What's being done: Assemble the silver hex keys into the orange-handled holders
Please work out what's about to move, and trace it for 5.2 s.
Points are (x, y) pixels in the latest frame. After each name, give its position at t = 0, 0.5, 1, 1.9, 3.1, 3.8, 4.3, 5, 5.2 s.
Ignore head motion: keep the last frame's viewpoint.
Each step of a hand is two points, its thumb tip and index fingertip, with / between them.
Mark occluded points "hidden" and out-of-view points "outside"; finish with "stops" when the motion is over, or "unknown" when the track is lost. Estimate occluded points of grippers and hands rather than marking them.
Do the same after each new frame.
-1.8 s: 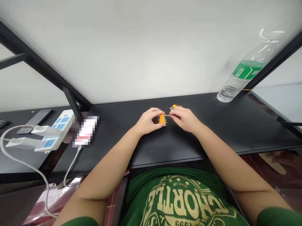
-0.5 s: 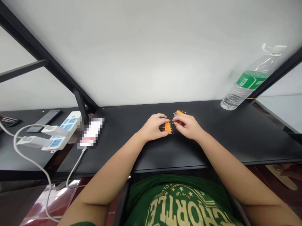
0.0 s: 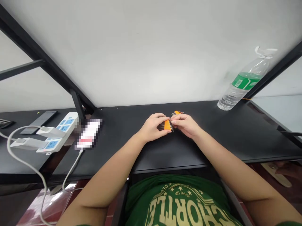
orange hex key holder: (167, 126) (165, 123) (163, 120) (164, 121) (168, 127) stops
left hand: (170, 131)/(170, 120) (167, 128)/(167, 118) (165, 126)/(164, 115) (166, 127)/(166, 117) (169, 132)/(170, 122) stops
right hand: (171, 122)/(173, 122) (171, 121)/(169, 121) (177, 131)/(176, 131) (180, 130)/(179, 132) (175, 120)/(174, 120) (173, 120)/(172, 121) (173, 121)/(172, 120) (175, 119)/(172, 120) (175, 119)/(172, 120)

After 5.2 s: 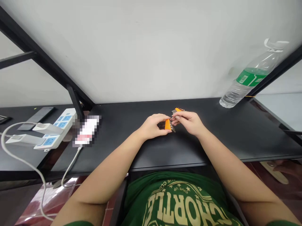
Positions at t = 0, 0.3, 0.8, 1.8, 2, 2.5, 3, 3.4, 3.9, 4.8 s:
orange hex key holder: (168, 125) (167, 125) (168, 125) (168, 123) (168, 124) (157, 119) (153, 113) (151, 111) stops
orange hex key holder: (178, 110) (178, 110) (178, 110) (178, 110) (178, 110) (179, 111) (174, 115) (168, 118) (165, 123) (163, 123)
left hand: (170, 131)/(171, 120) (170, 131)/(171, 121) (170, 132)/(171, 121) (169, 128)/(171, 118) (170, 128)/(172, 119) (160, 123)/(160, 115) (156, 114)/(154, 109) (168, 124)/(165, 115) (166, 127)/(163, 122) (165, 127)/(162, 122)
right hand: (175, 116)/(172, 118) (174, 118)/(171, 119) (172, 122)/(168, 120) (168, 117)/(170, 121) (168, 117)/(171, 122) (182, 114)/(180, 109) (177, 118)/(175, 117) (172, 121)/(171, 122) (170, 124)/(171, 124) (167, 129)/(168, 129)

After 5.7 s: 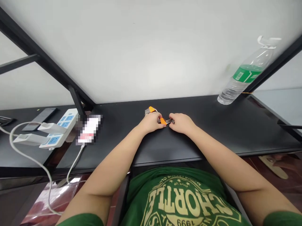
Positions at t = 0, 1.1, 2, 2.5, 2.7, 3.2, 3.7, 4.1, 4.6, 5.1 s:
orange hex key holder: (163, 121) (160, 118) (165, 118) stops
left hand: (166, 126)/(161, 121) (160, 123)/(160, 117) (166, 120)/(167, 115) (168, 119)/(169, 112) (168, 118)/(168, 113) (168, 122)/(167, 117) (167, 121)/(166, 118) (167, 120)/(168, 115) (168, 118)/(170, 112) (167, 121)/(167, 114)
right hand: (172, 123)/(171, 122) (179, 124)/(178, 121) (165, 115)/(168, 115) (168, 113)/(168, 114) (170, 113)/(168, 114) (170, 116)/(170, 119) (170, 118)/(166, 117) (171, 115)/(168, 116) (172, 114)/(168, 115) (173, 113)/(171, 116)

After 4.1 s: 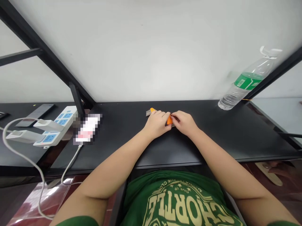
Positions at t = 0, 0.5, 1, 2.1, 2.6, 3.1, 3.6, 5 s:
orange hex key holder: (169, 120) (170, 120) (169, 119) (164, 117) stops
bunch of small silver hex keys: hidden hidden (173, 117) (180, 118) (178, 118) (178, 117) (178, 116) (184, 121)
left hand: (169, 122)/(170, 117) (169, 120)/(172, 114) (168, 122)/(169, 116) (164, 121)/(163, 115) stops
right hand: (173, 117)/(170, 118) (174, 116)/(170, 117) (175, 116)/(173, 118) (185, 119)/(182, 115) (185, 121)/(181, 120) (186, 120)/(180, 122) (185, 115)/(182, 116) (191, 122)/(191, 123)

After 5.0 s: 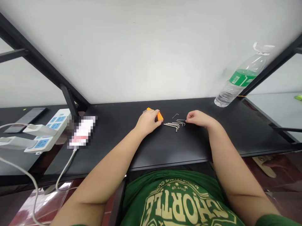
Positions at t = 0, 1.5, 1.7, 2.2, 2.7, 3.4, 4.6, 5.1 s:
right hand: (188, 121)/(189, 122) (186, 121)/(185, 122) (184, 119)/(183, 121) (187, 121)/(186, 123) (182, 121)/(181, 124) (178, 125)/(176, 124) (184, 122)/(183, 124) (186, 127)/(184, 128)

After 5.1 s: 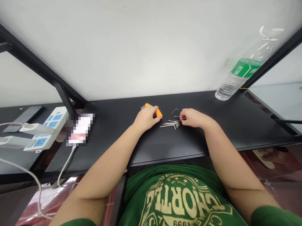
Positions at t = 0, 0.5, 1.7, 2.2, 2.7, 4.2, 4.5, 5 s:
bunch of large silver hex keys: (170, 125) (170, 125) (170, 125) (170, 125) (168, 125) (169, 120) (167, 120) (164, 118)
tiny silver hex key: (175, 110) (175, 110) (175, 110) (175, 120) hidden hidden hidden hidden
right hand: (184, 122)/(183, 123) (188, 117)/(186, 117) (181, 109)/(176, 108) (182, 119)/(179, 123) (173, 129)/(174, 127) (175, 123)/(175, 122) (173, 122)/(175, 121) (172, 122)/(172, 124)

